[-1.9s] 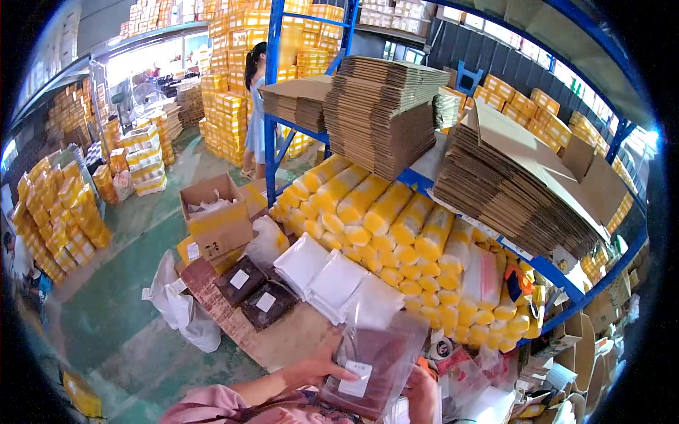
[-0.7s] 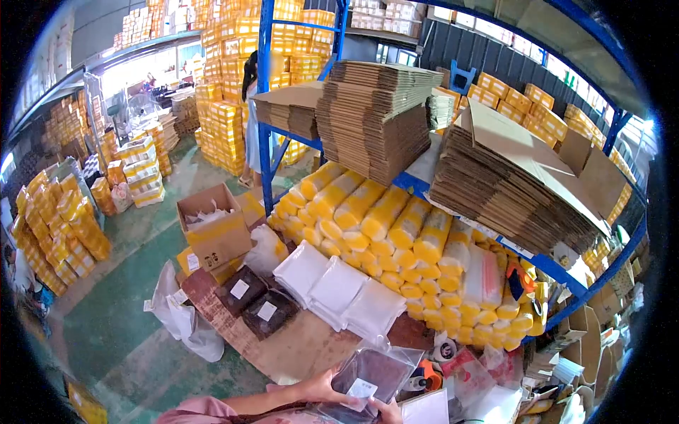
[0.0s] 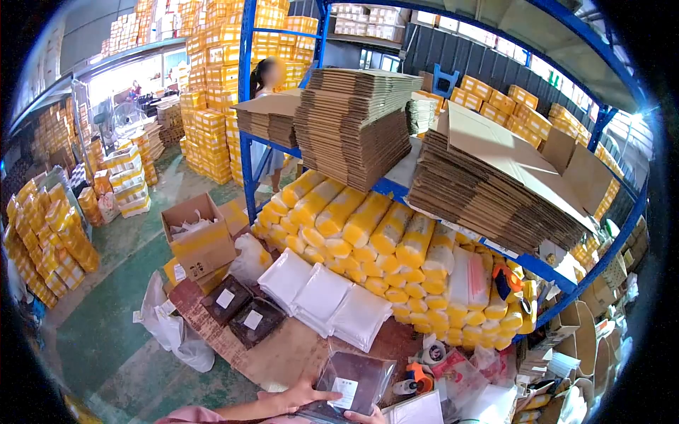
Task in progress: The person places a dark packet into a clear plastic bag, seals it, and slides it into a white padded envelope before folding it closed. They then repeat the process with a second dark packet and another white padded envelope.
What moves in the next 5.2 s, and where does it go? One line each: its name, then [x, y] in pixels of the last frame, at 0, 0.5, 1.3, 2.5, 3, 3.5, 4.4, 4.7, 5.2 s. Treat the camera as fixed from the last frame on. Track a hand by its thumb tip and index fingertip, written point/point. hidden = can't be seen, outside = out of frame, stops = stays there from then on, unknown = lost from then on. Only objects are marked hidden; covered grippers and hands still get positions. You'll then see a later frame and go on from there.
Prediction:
dark packet in clear plastic bag: [350, 386] [336, 383] [325, 391] hidden [331, 393] [329, 399] [326, 386] [328, 395] [335, 400]
left hand: [340, 394]/[339, 387] [320, 391]/[333, 392] [316, 384]/[329, 383] unknown
right hand: [348, 413]/[348, 399] [346, 406]/[337, 399] [341, 403]/[334, 397] unknown

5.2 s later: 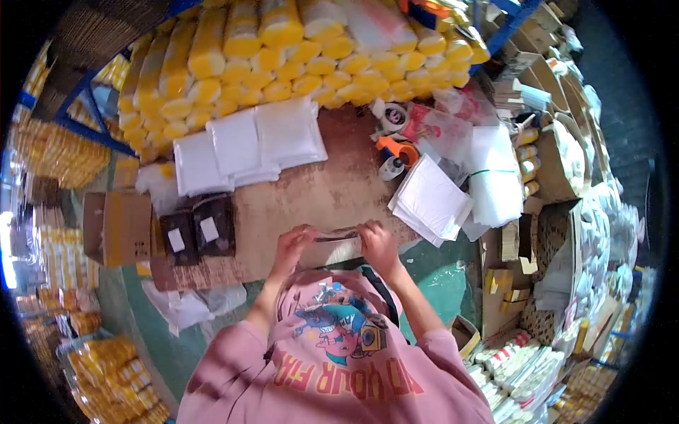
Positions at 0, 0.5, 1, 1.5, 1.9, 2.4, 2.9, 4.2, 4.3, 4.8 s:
dark packet in clear plastic bag: [335, 240] [324, 254] [331, 252] [335, 253] [334, 256] [335, 253] [343, 254] [337, 254] [334, 252] [337, 245]
left hand: [312, 239]/[315, 235] [300, 257]/[306, 254] [318, 258]/[318, 252] [309, 252]/[314, 251] [304, 258]/[309, 259] [306, 251]/[309, 251] [355, 247]/[350, 241] [327, 253]/[321, 251] [319, 254]/[313, 252] [275, 260]/[276, 239]
right hand: [366, 238]/[359, 231] [348, 247]/[346, 241] [355, 242]/[350, 244] [360, 241]/[356, 242] [362, 243]/[359, 245] [361, 242]/[359, 246] [362, 245]/[359, 246] [357, 247]/[356, 251] [357, 247]/[357, 251] [368, 250]/[367, 256]

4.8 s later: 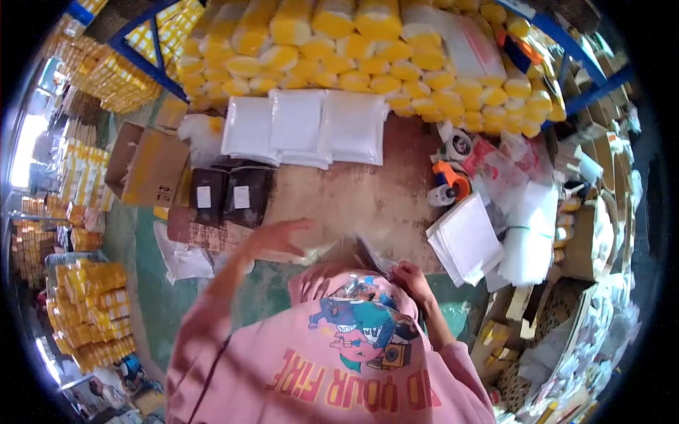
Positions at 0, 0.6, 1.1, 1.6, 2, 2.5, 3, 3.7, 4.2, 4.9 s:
dark packet in clear plastic bag: [367, 255] [364, 260] hidden hidden hidden [351, 267] [349, 278] [345, 299] [344, 301] [406, 305]
left hand: [302, 253]/[311, 232] [341, 260]/[340, 259] [342, 270]/[347, 259] [327, 285]/[337, 280] [335, 285]/[343, 280] [335, 275]/[344, 263] [361, 267]/[367, 261] [346, 284]/[355, 277] [348, 271]/[355, 262] [416, 265]/[407, 266]
right hand: [395, 270]/[392, 275] [389, 267]/[389, 271] [377, 270]/[377, 270] [367, 263]/[368, 261] [375, 266]/[376, 263] [366, 263]/[367, 260] [357, 265]/[359, 262] [361, 288]/[359, 276] [361, 286]/[361, 288] [426, 303]/[422, 294]

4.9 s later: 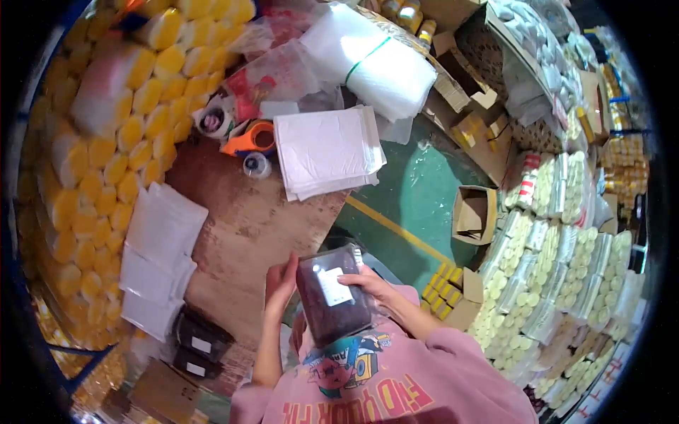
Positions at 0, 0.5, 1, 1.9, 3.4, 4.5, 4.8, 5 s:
dark packet in clear plastic bag: [334, 294] [415, 267] [409, 237] [306, 359] [313, 364] [310, 338] [302, 315] [303, 313]
white padded envelope: [327, 149] [325, 149] [346, 164] [237, 316] [231, 280] [230, 256] [219, 228] [217, 205]
left hand: [300, 258]/[300, 262] [369, 151]/[357, 137] [347, 177]/[349, 172] [253, 341]/[248, 333] [258, 351]/[242, 337] [257, 339]/[259, 301] [236, 304]/[246, 279] [226, 290]/[245, 274]
right hand: [341, 279]/[335, 268] [429, 253]/[412, 246] [421, 217]/[398, 203] [290, 357]/[289, 338] [309, 358]/[307, 343] [281, 259]/[286, 255] [261, 255]/[270, 246] [263, 271]/[265, 238]

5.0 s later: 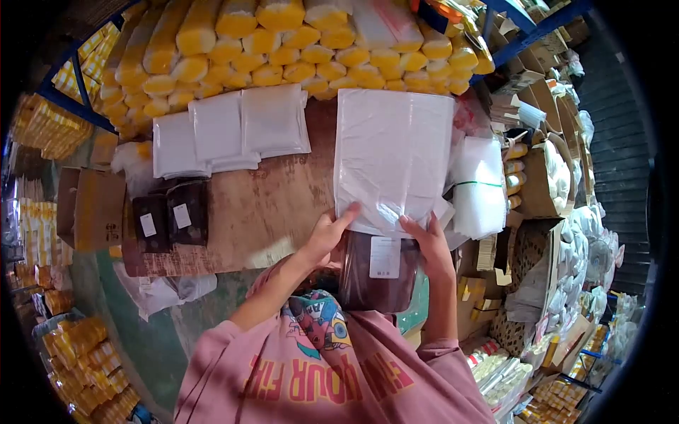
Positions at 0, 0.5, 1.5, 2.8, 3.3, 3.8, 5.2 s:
dark packet in clear plastic bag: [380, 267] [384, 287] [340, 268] [357, 282] [358, 270] [328, 288] hidden
white padded envelope: [392, 162] [408, 200] [347, 155] [276, 211] [296, 202] [305, 184] [318, 251]
left hand: [354, 205]/[363, 211] [360, 247]/[364, 261] [323, 229]/[306, 210] [269, 303]/[270, 290] [271, 301]/[281, 297] [298, 244]/[287, 216] [292, 268]/[295, 263]
right hand: [405, 219]/[406, 207] [422, 259]/[417, 244] [376, 220]/[343, 220] [339, 219]/[310, 230] [354, 207]/[322, 218] [350, 232]/[330, 237] [319, 253]/[318, 250]

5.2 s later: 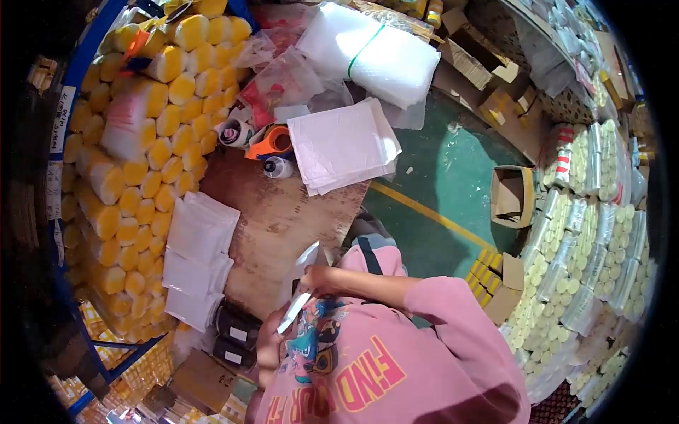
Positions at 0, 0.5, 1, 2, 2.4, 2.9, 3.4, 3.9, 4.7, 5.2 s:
white padded envelope: [301, 284] [302, 288] [276, 283] [303, 261] stops
left hand: [292, 320]/[296, 310] [307, 330]/[304, 310] [253, 302]/[266, 303] [321, 303]/[318, 304] [317, 301]/[318, 304] [416, 212]/[413, 210] [342, 184]/[353, 173] [196, 415]/[197, 415] [233, 351]/[223, 346] [313, 301]/[312, 294]
right hand: [298, 291]/[295, 289] [298, 275]/[303, 286] [274, 269]/[276, 276] [339, 264]/[342, 265] [340, 259]/[344, 262] [361, 247]/[360, 251] [354, 240]/[354, 244] [349, 254]/[355, 254] [353, 255]/[345, 247] [333, 259]/[314, 263]

